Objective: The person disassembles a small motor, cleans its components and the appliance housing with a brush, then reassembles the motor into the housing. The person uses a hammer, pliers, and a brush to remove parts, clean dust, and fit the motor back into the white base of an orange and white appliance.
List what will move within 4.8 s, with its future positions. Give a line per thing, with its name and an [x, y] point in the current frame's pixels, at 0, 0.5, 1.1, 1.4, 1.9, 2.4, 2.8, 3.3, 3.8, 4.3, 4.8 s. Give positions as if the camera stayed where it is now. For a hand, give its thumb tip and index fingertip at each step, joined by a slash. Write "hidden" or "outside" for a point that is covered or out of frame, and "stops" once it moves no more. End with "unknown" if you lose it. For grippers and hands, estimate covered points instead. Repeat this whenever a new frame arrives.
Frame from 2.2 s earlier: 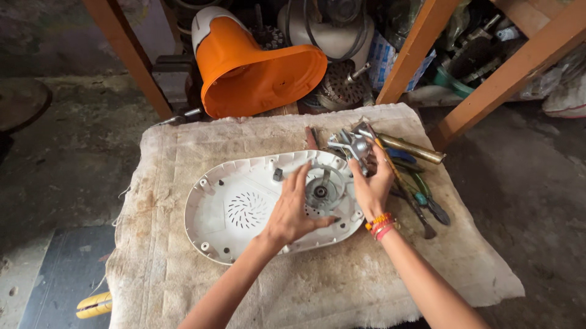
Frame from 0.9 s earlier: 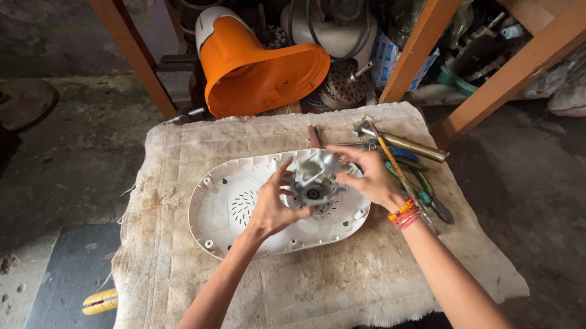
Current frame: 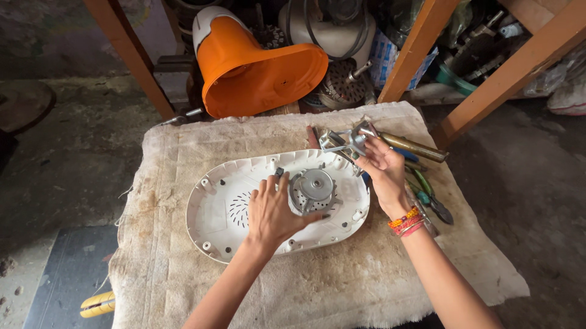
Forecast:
domed silver motor bracket: [351, 142] [333, 154] [314, 180] [313, 181] [310, 182] [313, 186] [320, 187] [314, 185] stops
hammer with brass-coloured handle: [404, 143] [404, 143] [404, 143] [404, 143] [404, 143] [404, 143] [404, 143] [404, 143] [397, 142] [419, 99] [366, 160]
left hand: [320, 218]/[284, 173] [304, 225]/[293, 178] [311, 206]/[297, 170] [307, 206]/[295, 173] [308, 207]/[295, 175] [306, 219]/[290, 164] [304, 219]/[298, 167] [301, 221]/[293, 170] [319, 217]/[291, 155] [321, 216]/[307, 159] [321, 217]/[306, 160]
right hand: [356, 159]/[361, 135] [342, 170]/[345, 145] [328, 194]/[318, 163] [327, 196]/[314, 162] [327, 195]/[311, 163] [337, 179]/[296, 173] [344, 180]/[309, 179] [321, 212]/[295, 169] [399, 151]/[402, 136] [430, 127]/[437, 108] [390, 161]/[383, 150]

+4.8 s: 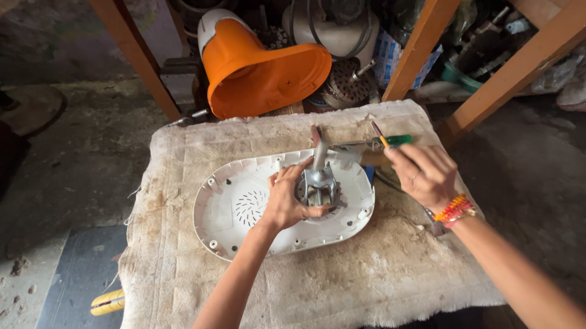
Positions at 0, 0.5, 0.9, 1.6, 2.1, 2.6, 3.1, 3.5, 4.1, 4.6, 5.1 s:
white oval appliance base: [283, 204] [283, 204] [283, 204] [283, 204] [283, 204] [283, 204] [284, 200] [289, 199] [258, 169] [240, 154] [238, 153]
domed silver motor bracket: [319, 182] [319, 184] [320, 186] [320, 186] [319, 183] [268, 132] stops
hammer with brass-coloured handle: [371, 158] [373, 149] [368, 162] [366, 167] [395, 126] [420, 149] [426, 154] stops
left hand: [326, 216]/[310, 159] [325, 215]/[308, 159] [324, 215]/[308, 158] [327, 214]/[308, 157] [324, 214]/[306, 156] [267, 199]/[233, 157] [197, 193]/[196, 191] [200, 189]/[198, 187] [175, 164]/[171, 164] [171, 144]/[162, 146] [236, 95]/[217, 56]
right hand: [395, 159]/[388, 148] [397, 155]/[391, 144] [393, 157]/[387, 150] [388, 164]/[382, 158] [409, 149]/[412, 129] [433, 160]/[435, 151] [384, 162]/[384, 147] [382, 180]/[378, 167] [348, 154]/[346, 140] [313, 159]/[317, 138] [313, 161]/[319, 138]

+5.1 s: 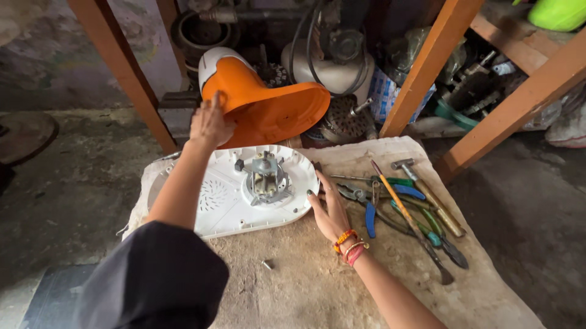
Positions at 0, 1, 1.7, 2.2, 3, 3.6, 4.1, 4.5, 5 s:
orange and white appliance housing: [256, 103] [257, 91] [271, 73] [356, 163] [351, 160] [347, 174] [339, 172] stops
long yellow-handled paintbrush: [408, 218] [408, 218] [408, 218] [408, 218] [424, 215] [474, 230] [392, 210] [378, 189] [351, 211]
left hand: [234, 127]/[217, 90] [210, 131]/[205, 86] [174, 93]/[176, 50] [270, 141]/[288, 110] [277, 134]/[287, 107] [284, 157]/[282, 136] [271, 211]/[259, 186] [272, 211]/[263, 190] [274, 214]/[264, 192]
right hand: [310, 195]/[316, 171] [303, 193]/[310, 172] [299, 184]/[306, 160] [425, 180]/[424, 175] [426, 206]/[431, 196] [405, 201]/[415, 195] [349, 201]/[345, 198] [338, 189]/[335, 188] [324, 190]/[323, 182]

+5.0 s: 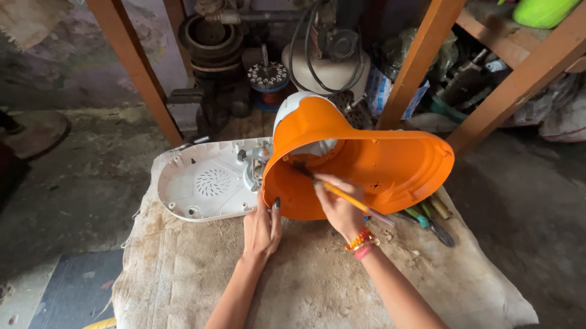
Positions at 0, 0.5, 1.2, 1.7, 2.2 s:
long yellow-handled paintbrush: [346, 196] [371, 186] [361, 192] [362, 197] [366, 194]
left hand: [275, 205]/[266, 184] [275, 210]/[265, 184] [276, 209]/[265, 184] [277, 204]/[271, 190] [270, 187]/[276, 176]
right hand: [323, 182]/[322, 175] [341, 183]/[334, 178] [338, 186]/[328, 181] [334, 184]/[326, 180] [327, 179]/[319, 175]

